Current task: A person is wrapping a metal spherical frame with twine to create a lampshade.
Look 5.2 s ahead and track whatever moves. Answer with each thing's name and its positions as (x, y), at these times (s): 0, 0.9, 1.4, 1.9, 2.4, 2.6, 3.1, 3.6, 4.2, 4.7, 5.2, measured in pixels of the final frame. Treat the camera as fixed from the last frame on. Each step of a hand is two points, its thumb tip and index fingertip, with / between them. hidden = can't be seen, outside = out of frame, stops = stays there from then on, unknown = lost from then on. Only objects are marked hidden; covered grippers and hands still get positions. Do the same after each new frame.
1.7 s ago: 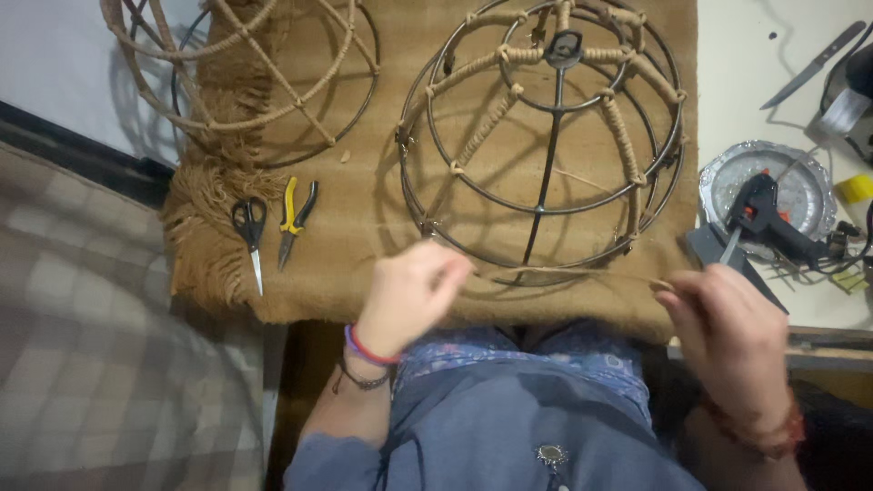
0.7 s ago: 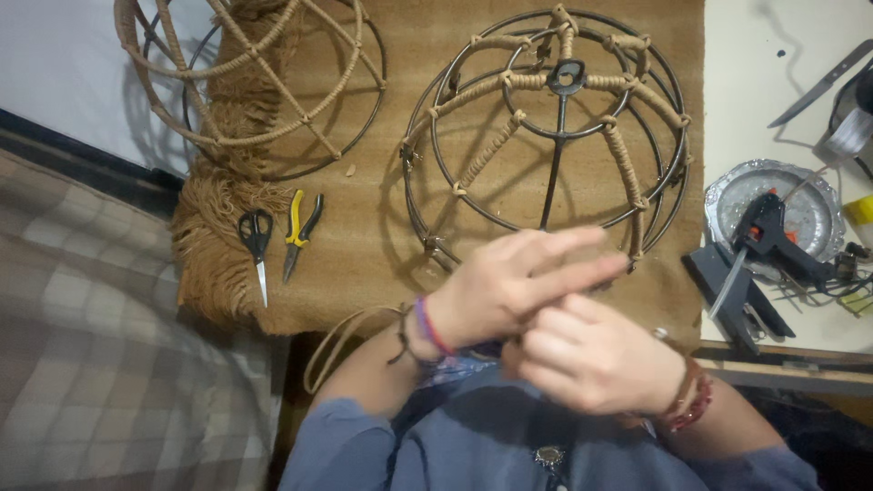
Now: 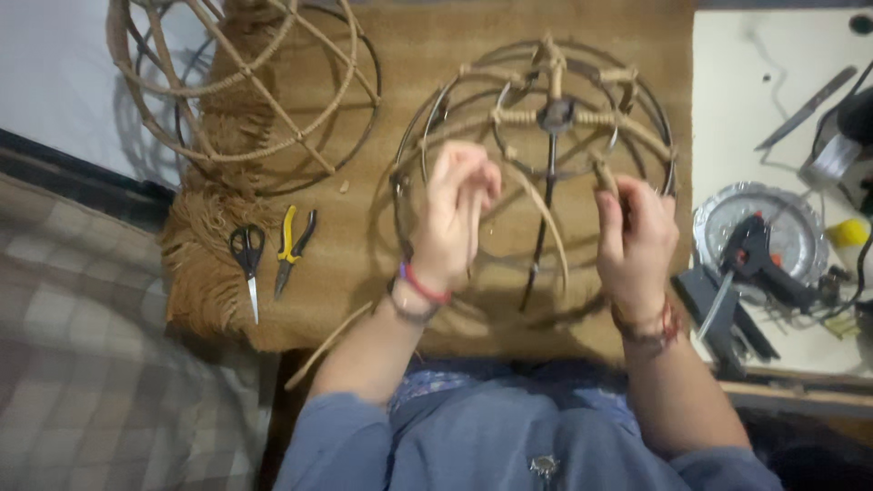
black wire lampshade frame, partly wrapped: (537, 175) (503, 211) (501, 208) (510, 179) (505, 188) (508, 187) (502, 178) (508, 174) (509, 176) (506, 181) (510, 186)
length of tan twine: (525, 188) (383, 231) (443, 239) (443, 200) (501, 253) (508, 257) (443, 227) (459, 250) (438, 224) (452, 234) (499, 263)
left hand: (463, 160)/(494, 183) (403, 164)/(487, 165) (523, 196)/(538, 186) (525, 162)/(543, 167) (525, 161)/(528, 171) (541, 177)/(537, 169) (516, 189)/(533, 173) (511, 183)/(532, 179) (509, 176)/(527, 172) (513, 168)/(530, 170) (539, 172)/(538, 176)
right hand: (603, 193)/(602, 187) (511, 227)/(525, 212) (551, 206)/(546, 170) (554, 261)/(545, 208) (553, 257)/(550, 209) (557, 252)/(545, 211) (551, 252)/(541, 216) (546, 249)/(536, 212) (553, 236)/(542, 221) (549, 230)/(544, 213) (550, 249)/(540, 215)

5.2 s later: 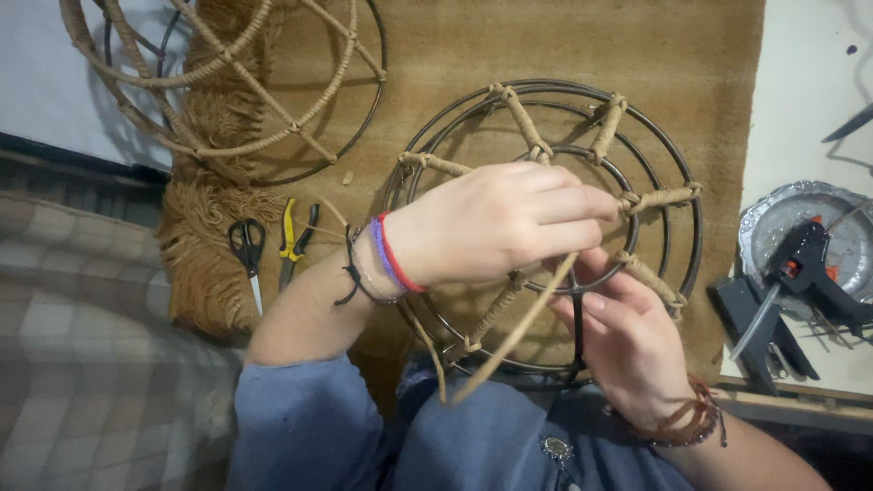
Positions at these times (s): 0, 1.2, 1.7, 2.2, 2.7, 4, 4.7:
black wire lampshade frame, partly wrapped: (542, 235) (531, 217) (529, 219) (534, 220) (534, 218) (539, 215) (542, 214)
length of tan twine: (525, 322) (500, 317) (534, 333) (527, 328) (524, 328) (498, 320) (519, 324)
left hand: (582, 235)/(581, 238) (557, 284)/(573, 236) (575, 276)/(580, 239) (559, 233)/(583, 232) (561, 246)/(583, 235) (550, 248)/(590, 242) (565, 241)/(575, 237)
right hand: (584, 300)/(572, 247) (582, 313)/(582, 255) (607, 308)/(581, 271) (587, 305)/(579, 263) (584, 307)/(576, 261) (580, 299)/(565, 256) (586, 308)/(581, 250)

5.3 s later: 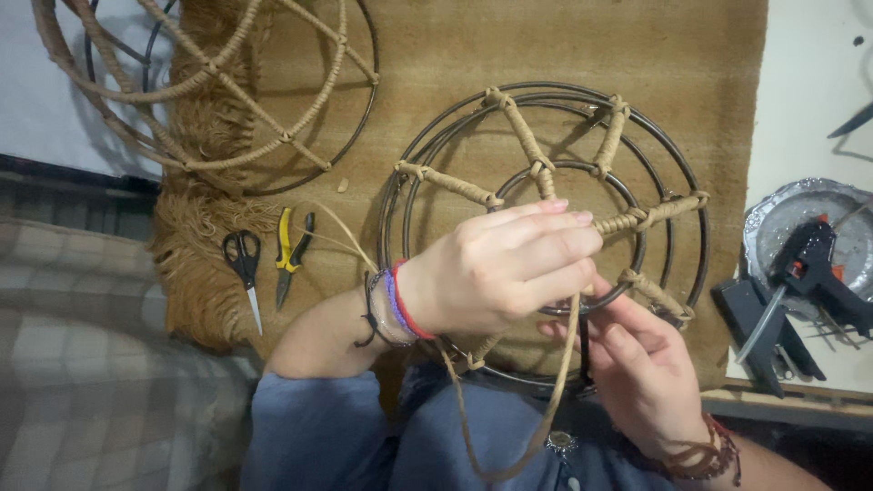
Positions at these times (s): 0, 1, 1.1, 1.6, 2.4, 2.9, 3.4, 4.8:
length of tan twine: (562, 371) (559, 356) (582, 374) (437, 284) (469, 357) (449, 347) (420, 344) (420, 307)
left hand: (579, 339)/(590, 276) (597, 299)/(582, 307) (612, 288)/(593, 304) (511, 282)/(543, 284) (560, 246)/(598, 275) (596, 252)/(570, 263) (617, 267)/(588, 269) (589, 252)/(565, 265)
right hand: (612, 336)/(592, 285) (590, 324)/(569, 290) (592, 322)/(575, 299) (591, 318)/(574, 278) (591, 316)/(570, 291) (593, 318)/(576, 280) (588, 314)/(566, 288) (553, 300)/(547, 284)

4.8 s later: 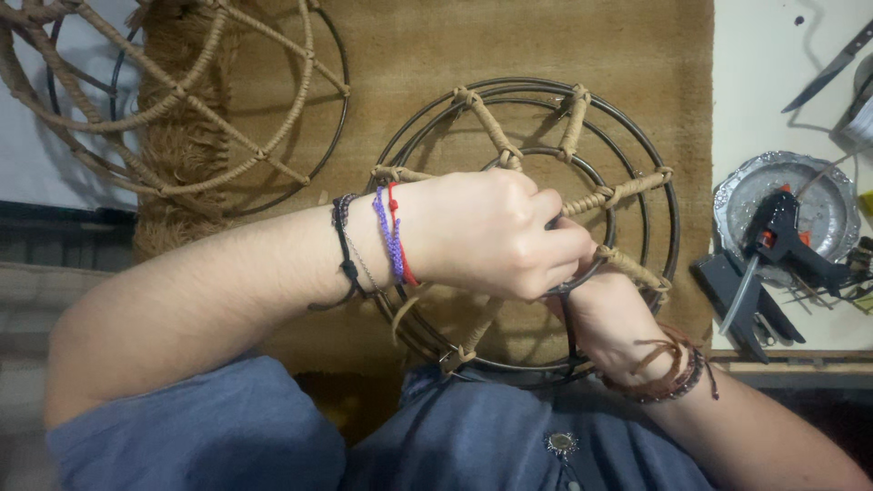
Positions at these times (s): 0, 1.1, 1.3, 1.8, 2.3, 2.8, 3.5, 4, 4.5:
black wire lampshade frame, partly wrapped: (522, 230) (535, 237) (536, 236) (544, 235) (550, 241) (549, 238) (538, 249) (529, 253) (529, 254)
length of tan twine: (406, 307) (386, 179) (405, 158) (598, 240) (421, 150) (421, 149) (423, 157) (583, 239) (574, 263)
left hand: (562, 234)/(541, 249) (565, 236)/(538, 257) (568, 234)/(546, 255) (555, 242)/(537, 258) (572, 229)/(594, 241) (570, 237)/(573, 245) (559, 233)/(543, 254) (558, 244)/(547, 256) (550, 248)/(575, 232)
right hand: (537, 289)/(529, 274) (640, 249)/(616, 223) (614, 250)/(580, 225) (636, 243)/(614, 230) (614, 243)/(602, 244) (616, 244)/(596, 237) (629, 272)/(636, 281) (599, 261)/(595, 251) (608, 332)/(575, 307)

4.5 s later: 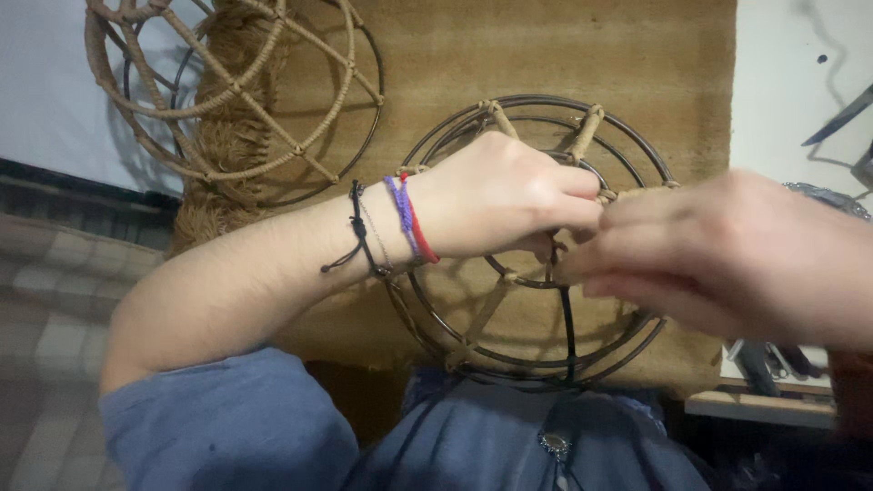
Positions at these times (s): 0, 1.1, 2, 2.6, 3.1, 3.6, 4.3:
black wire lampshade frame, partly wrapped: (532, 241) (538, 228) (538, 219) (542, 222) (537, 226) (537, 227) (530, 228)
length of tan twine: (570, 245) (652, 235) (631, 300) (683, 274) (703, 276) (628, 222) (602, 366)
left hand: (553, 238)/(576, 222) (571, 226)/(550, 230) (519, 278)/(541, 271) (559, 257)/(576, 247) (551, 299)/(560, 287) (491, 256)/(527, 259) (510, 270)/(499, 278)
right hand: (592, 299)/(566, 279) (565, 257)/(560, 268) (598, 288)/(564, 266) (563, 291)/(550, 260) (562, 291)/(552, 268) (566, 292)/(552, 266) (564, 293)/(553, 255)

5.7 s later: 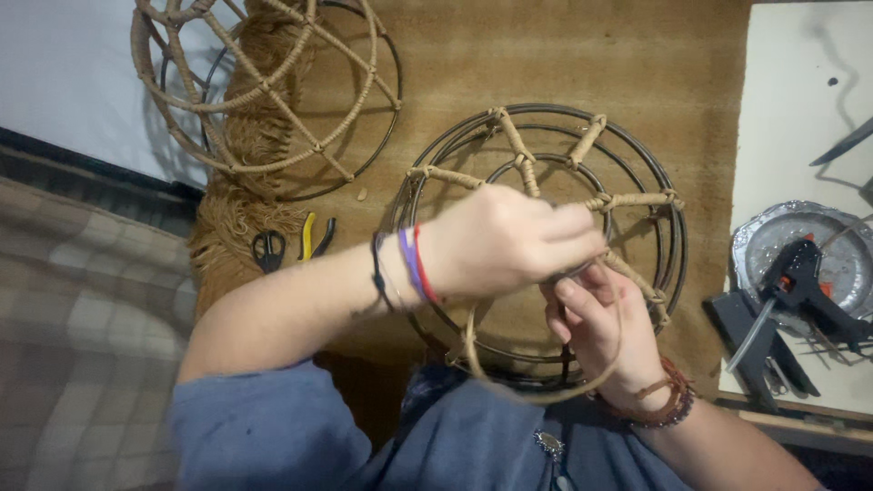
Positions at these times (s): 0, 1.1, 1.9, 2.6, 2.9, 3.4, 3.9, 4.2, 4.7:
black wire lampshade frame, partly wrapped: (539, 247) (533, 251) (519, 257) (518, 258) (514, 257) (519, 258) stops
length of tan twine: (546, 398) (551, 404) (620, 336) (549, 306) (544, 321) (557, 375) (526, 350) (768, 391) (562, 350)
left hand: (580, 242)/(598, 239) (724, 343)/(732, 350) (719, 248)/(749, 228) (708, 270)/(712, 276) (684, 240)/(670, 231) (765, 270)/(769, 267) (672, 254)/(685, 228) (761, 290)/(779, 283) (612, 232)/(622, 234)
right hand: (557, 285)/(554, 276) (560, 278)/(568, 328) (555, 281)/(546, 261) (562, 286)/(556, 266) (559, 285)/(551, 254) (561, 286)/(556, 262) (558, 287)/(579, 315) (559, 285)/(551, 266) (555, 287)/(558, 293)

